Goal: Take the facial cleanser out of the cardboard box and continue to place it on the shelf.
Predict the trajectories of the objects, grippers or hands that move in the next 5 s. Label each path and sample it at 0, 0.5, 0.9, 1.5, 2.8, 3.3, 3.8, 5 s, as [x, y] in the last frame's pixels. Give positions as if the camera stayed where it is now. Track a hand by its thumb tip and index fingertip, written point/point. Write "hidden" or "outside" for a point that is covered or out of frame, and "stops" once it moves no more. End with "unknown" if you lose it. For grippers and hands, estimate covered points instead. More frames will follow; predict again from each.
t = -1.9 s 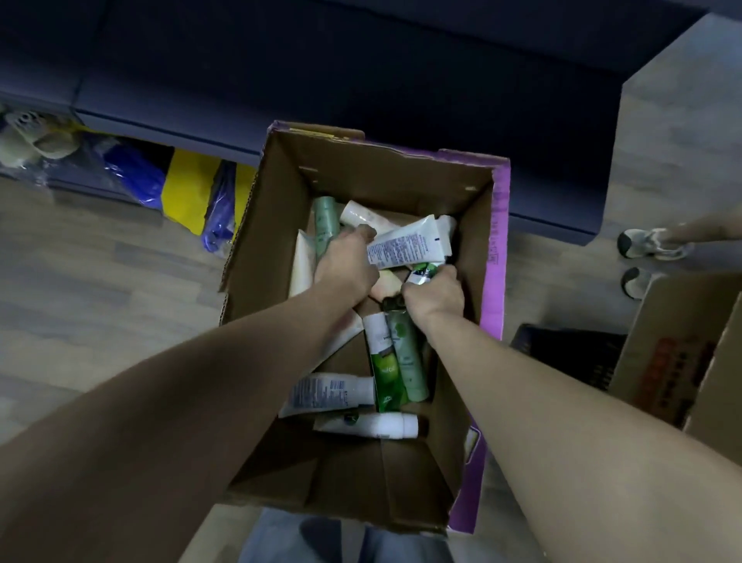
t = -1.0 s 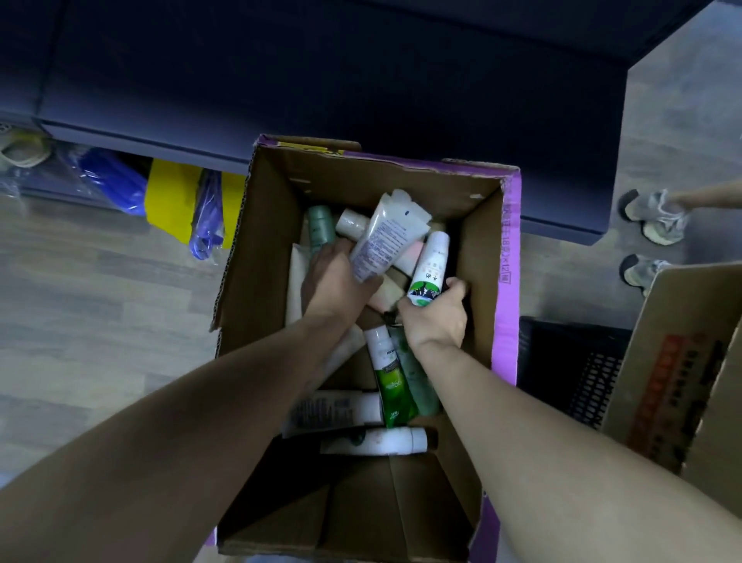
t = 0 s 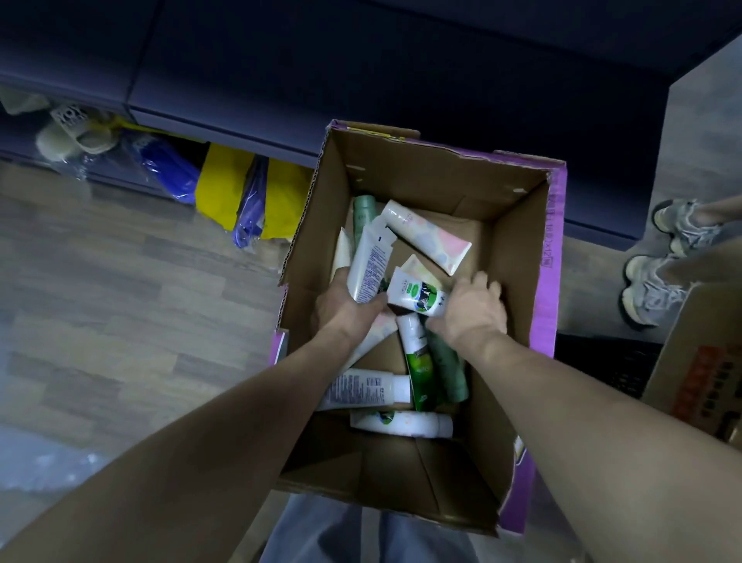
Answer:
white Facial tube with pink and blue label: [371, 262] [379, 268] [385, 271] [369, 313] hidden hidden hidden hidden
white tube with cow picture: [419, 295] [456, 267] [463, 280] [484, 323] hidden hidden hidden hidden
left hand: [386, 291]/[362, 277] [374, 288]/[349, 260] [400, 315]/[366, 299] [407, 365]/[332, 336] unknown
right hand: [431, 317]/[459, 285] [454, 294]/[469, 291] [443, 312]/[470, 301] [449, 372]/[490, 347] unknown

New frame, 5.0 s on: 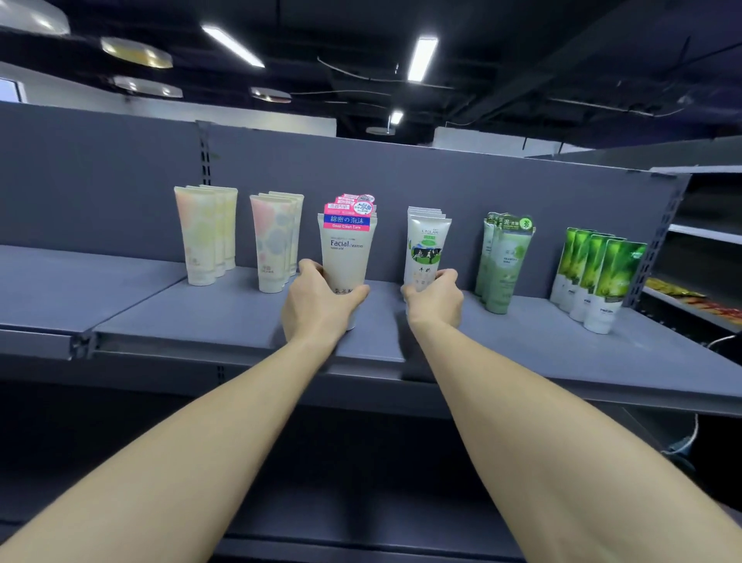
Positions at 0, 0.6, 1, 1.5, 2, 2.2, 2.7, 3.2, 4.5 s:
white Facial tube with pink and blue label: [347, 253] [350, 251] [322, 240] [346, 254] [347, 252] [346, 252] [346, 263] [346, 263] hidden
left hand: [365, 284]/[324, 275] [368, 284]/[326, 273] [343, 275]/[299, 266] [363, 288]/[323, 279] [365, 288]/[323, 279] [369, 288]/[322, 279] [381, 353]/[377, 359] outside outside
right hand: [411, 286]/[435, 281] [406, 285]/[437, 283] [409, 294]/[416, 290] [402, 290]/[405, 287] [408, 294]/[408, 293] [412, 294]/[413, 293] [473, 345]/[487, 344] outside/[537, 535] outside

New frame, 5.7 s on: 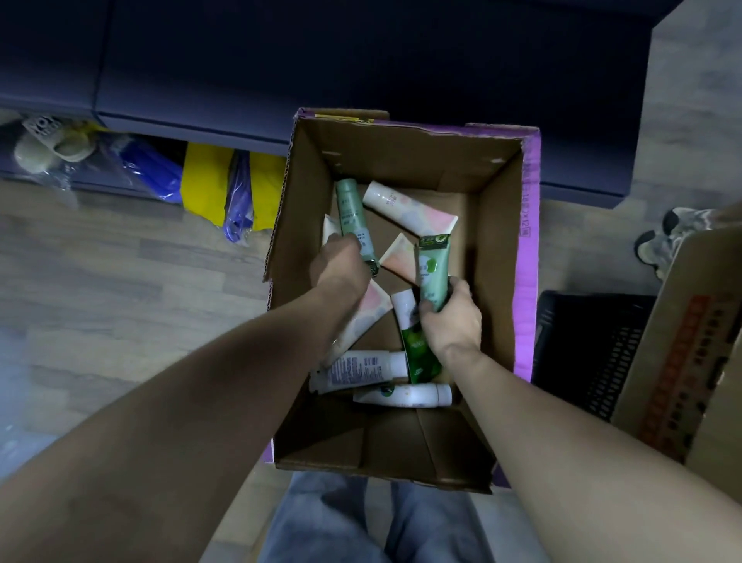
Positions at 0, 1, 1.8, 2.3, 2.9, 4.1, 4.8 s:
pink pastel tube: [358, 320] [370, 313] [361, 262] [368, 221] hidden hidden hidden
pale green tube: [434, 274] [441, 283] [430, 261] [488, 239] hidden hidden hidden
left hand: [357, 261]/[353, 245] [347, 319]/[349, 306] [371, 304]/[335, 275] [390, 274]/[333, 243] unknown
right hand: [429, 301]/[446, 277] [447, 301]/[449, 284] [424, 299]/[451, 272] [445, 278]/[493, 254] unknown

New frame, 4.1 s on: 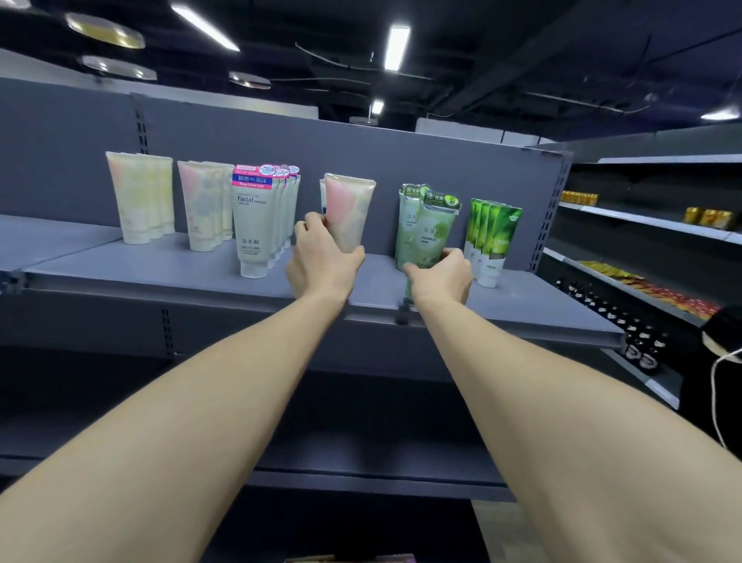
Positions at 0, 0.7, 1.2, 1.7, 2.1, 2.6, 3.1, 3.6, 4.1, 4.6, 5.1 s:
pink pastel tube: [347, 214] [359, 216] [354, 216] [256, 196] [142, 199] [173, 197] [192, 196] [192, 201] [193, 207] stops
pale green tube: [431, 236] [417, 228] [418, 228] [414, 236] stops
left hand: [358, 245]/[324, 226] [368, 239]/[341, 221] [365, 239]/[335, 222] [267, 225]/[231, 208] [149, 226]/[112, 211] [179, 222]/[150, 207] [197, 220]/[171, 205] [192, 227]/[172, 215] [158, 230]/[155, 226] [191, 315]/[184, 317] [269, 522]/[257, 499]
right hand: [409, 261]/[438, 254] [403, 251]/[424, 246] [402, 259]/[437, 251] [334, 230]/[336, 243] [196, 232]/[187, 249] [209, 237]/[229, 227] [219, 238]/[231, 237] [198, 246]/[219, 252] [178, 254]/[200, 254] [225, 330]/[241, 308] [285, 523]/[299, 507]

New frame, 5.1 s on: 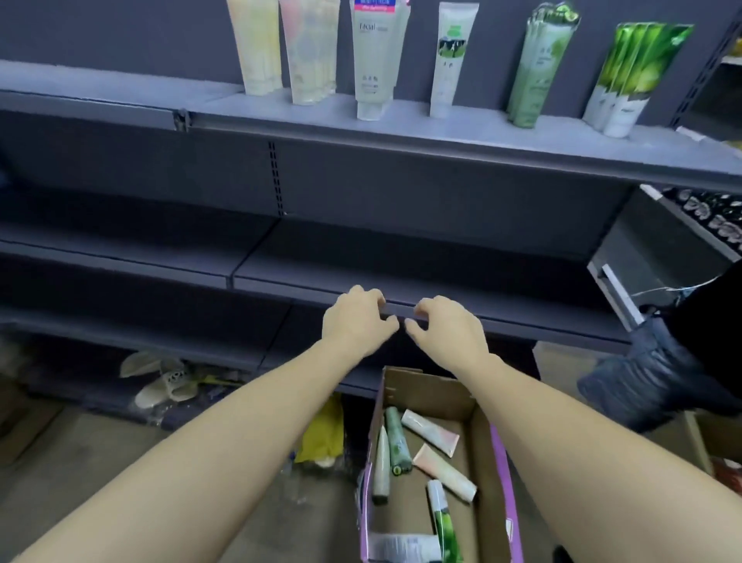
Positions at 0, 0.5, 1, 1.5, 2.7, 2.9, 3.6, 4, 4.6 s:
white Facial tube with pink and blue label: [403, 548] [403, 548] [403, 548] [407, 543] [421, 450] [422, 462] [418, 432] [421, 411] [415, 386]
bright green tube with white cap: [443, 522] [443, 522] [443, 522] [441, 520] [449, 447] [449, 453] [450, 432] [451, 421] [468, 402]
left hand: [396, 312]/[383, 301] [407, 403]/[397, 398] [418, 462]/[407, 452] [414, 539]/[406, 530] [416, 468]/[421, 449] [423, 452]/[424, 455] [428, 454]/[419, 447] [436, 436]/[407, 425] [422, 419]/[399, 403]
right hand: [407, 316]/[414, 311] [421, 410]/[432, 397] [440, 475]/[441, 468] [432, 516]/[446, 503] [446, 459]/[440, 440] [447, 448]/[436, 446] [451, 455]/[462, 430] [448, 438]/[465, 428] [451, 433]/[470, 422]

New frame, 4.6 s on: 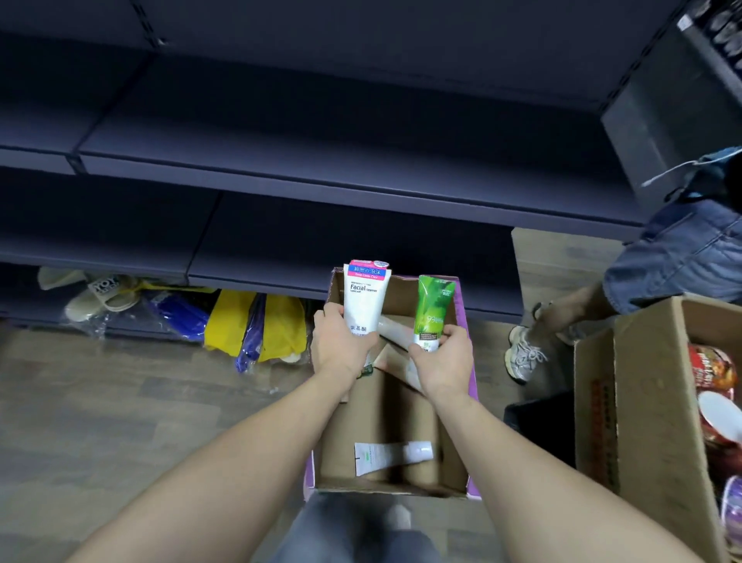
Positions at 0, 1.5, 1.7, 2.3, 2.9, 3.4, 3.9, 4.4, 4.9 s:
white Facial tube with pink and blue label: [364, 298] outside hidden hidden outside outside outside outside outside
bright green tube with white cap: [432, 311] outside outside outside outside outside outside outside outside
left hand: [375, 334]/[347, 316] outside outside outside outside outside outside outside outside
right hand: [411, 347]/[435, 332] outside outside outside outside outside outside outside outside

